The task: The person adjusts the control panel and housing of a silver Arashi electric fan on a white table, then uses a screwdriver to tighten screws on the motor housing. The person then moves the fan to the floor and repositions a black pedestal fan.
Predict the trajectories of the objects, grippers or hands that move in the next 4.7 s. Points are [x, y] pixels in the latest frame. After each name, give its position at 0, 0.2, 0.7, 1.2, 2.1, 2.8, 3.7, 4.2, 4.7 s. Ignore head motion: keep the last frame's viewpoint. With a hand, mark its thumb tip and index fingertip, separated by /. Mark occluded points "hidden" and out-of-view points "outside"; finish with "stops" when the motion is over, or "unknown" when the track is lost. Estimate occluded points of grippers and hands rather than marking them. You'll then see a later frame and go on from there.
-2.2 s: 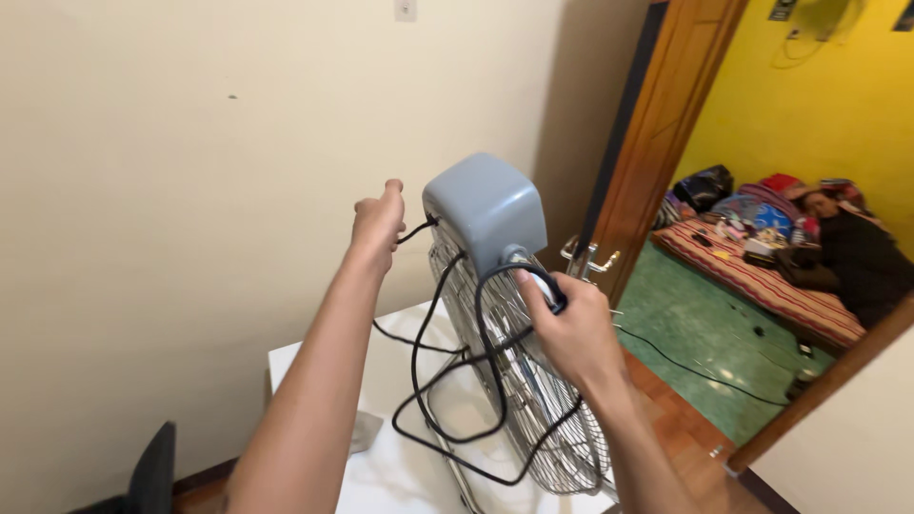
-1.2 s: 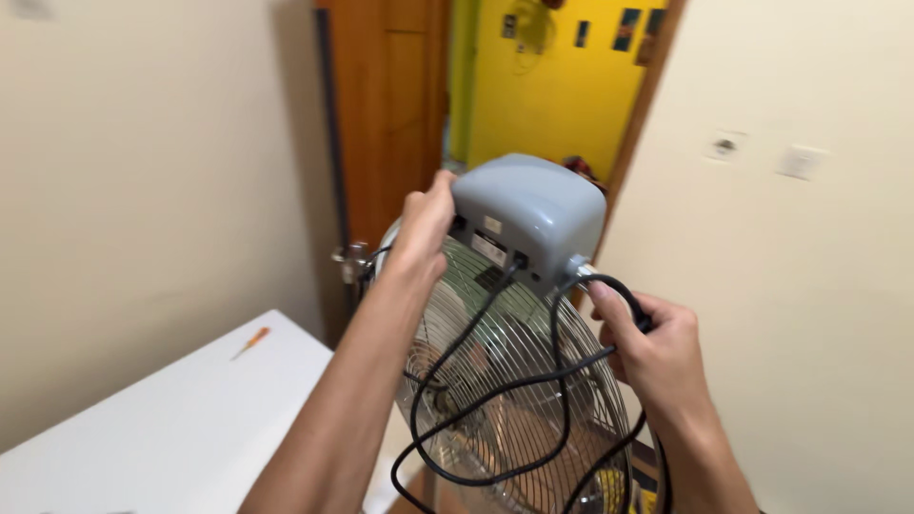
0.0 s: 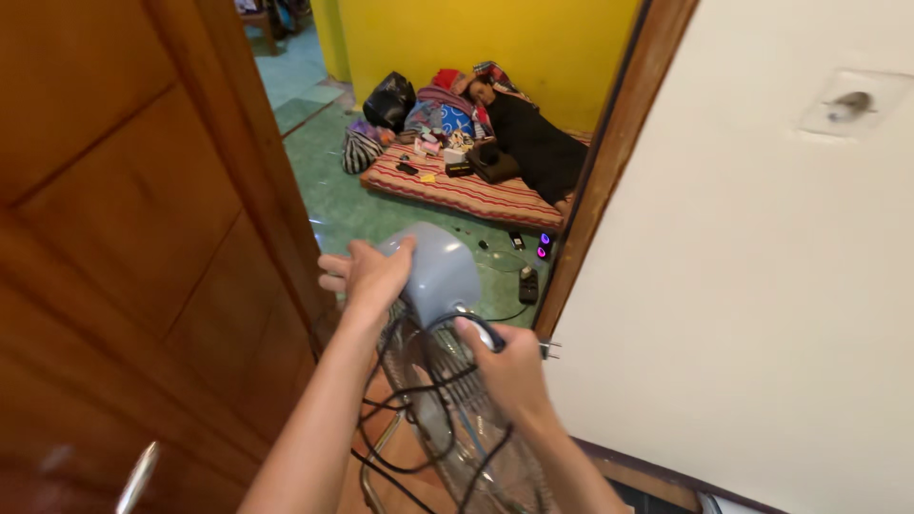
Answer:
silver floor fan with grey control box: [450, 400] [435, 350] [460, 239] [517, 182] [626, 242] [654, 260] [663, 256] [661, 265] [655, 270]
left hand: [409, 241]/[359, 251] [422, 201]/[361, 240] [485, 137]/[470, 142] [578, 109]/[564, 111] [666, 224]/[674, 230] [660, 231]/[688, 234] [687, 233]/[714, 231] [687, 236]/[713, 232] [691, 243]/[716, 246]
right hand: [460, 324]/[466, 350] [435, 263]/[443, 289] [475, 173]/[473, 193] [540, 144]/[533, 157] [626, 231]/[621, 238] [638, 224]/[639, 230] [687, 269]/[697, 283] [712, 270]/[719, 277] [704, 279]/[705, 287]

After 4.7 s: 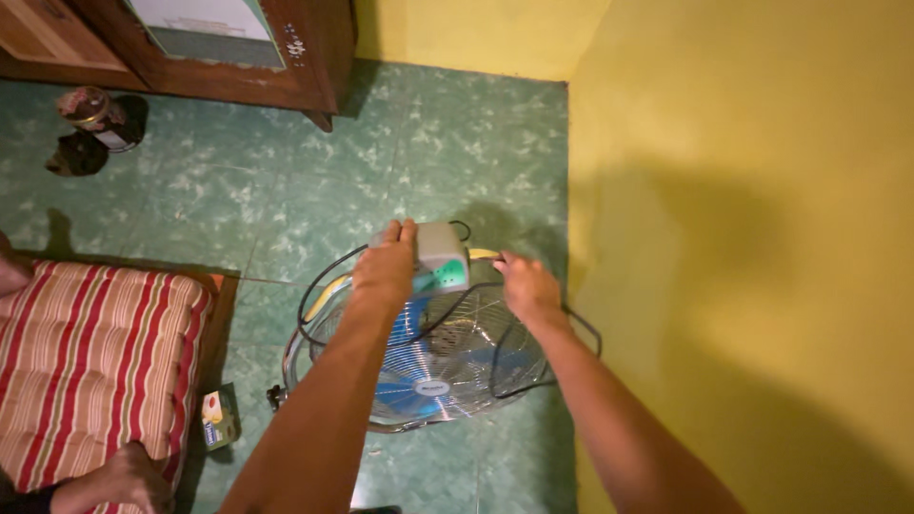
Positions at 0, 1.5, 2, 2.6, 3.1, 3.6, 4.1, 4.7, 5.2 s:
silver floor fan with grey control box: [436, 340] [423, 354] [423, 354] [423, 354] hidden hidden hidden hidden hidden
left hand: [399, 269]/[409, 219] outside unknown
right hand: [500, 265]/[503, 262] [535, 413]/[526, 385] unknown

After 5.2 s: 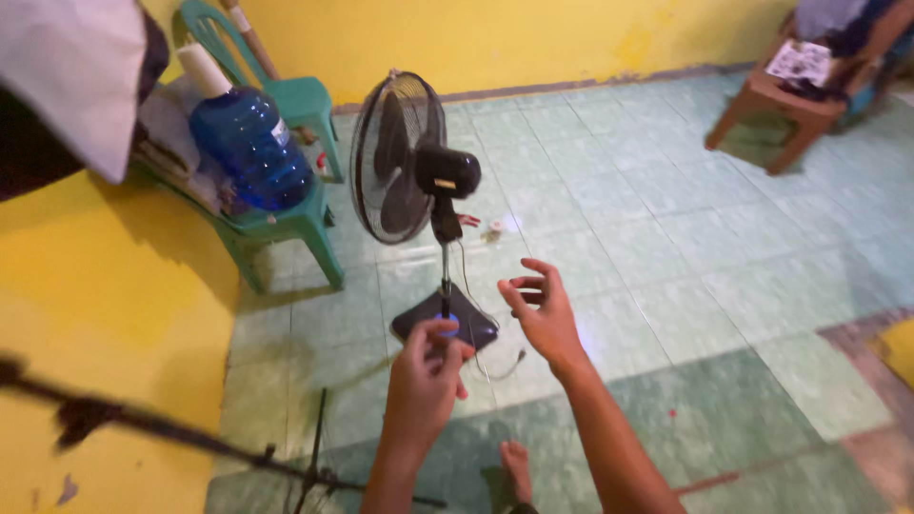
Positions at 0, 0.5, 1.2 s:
black pedestal fan: [438, 214] [438, 214] [420, 221]
left hand: [457, 341]/[455, 327] [449, 235]/[448, 235] [447, 268]/[442, 261]
right hand: [501, 286]/[522, 262] [458, 197]/[484, 144] [439, 248]/[443, 244]

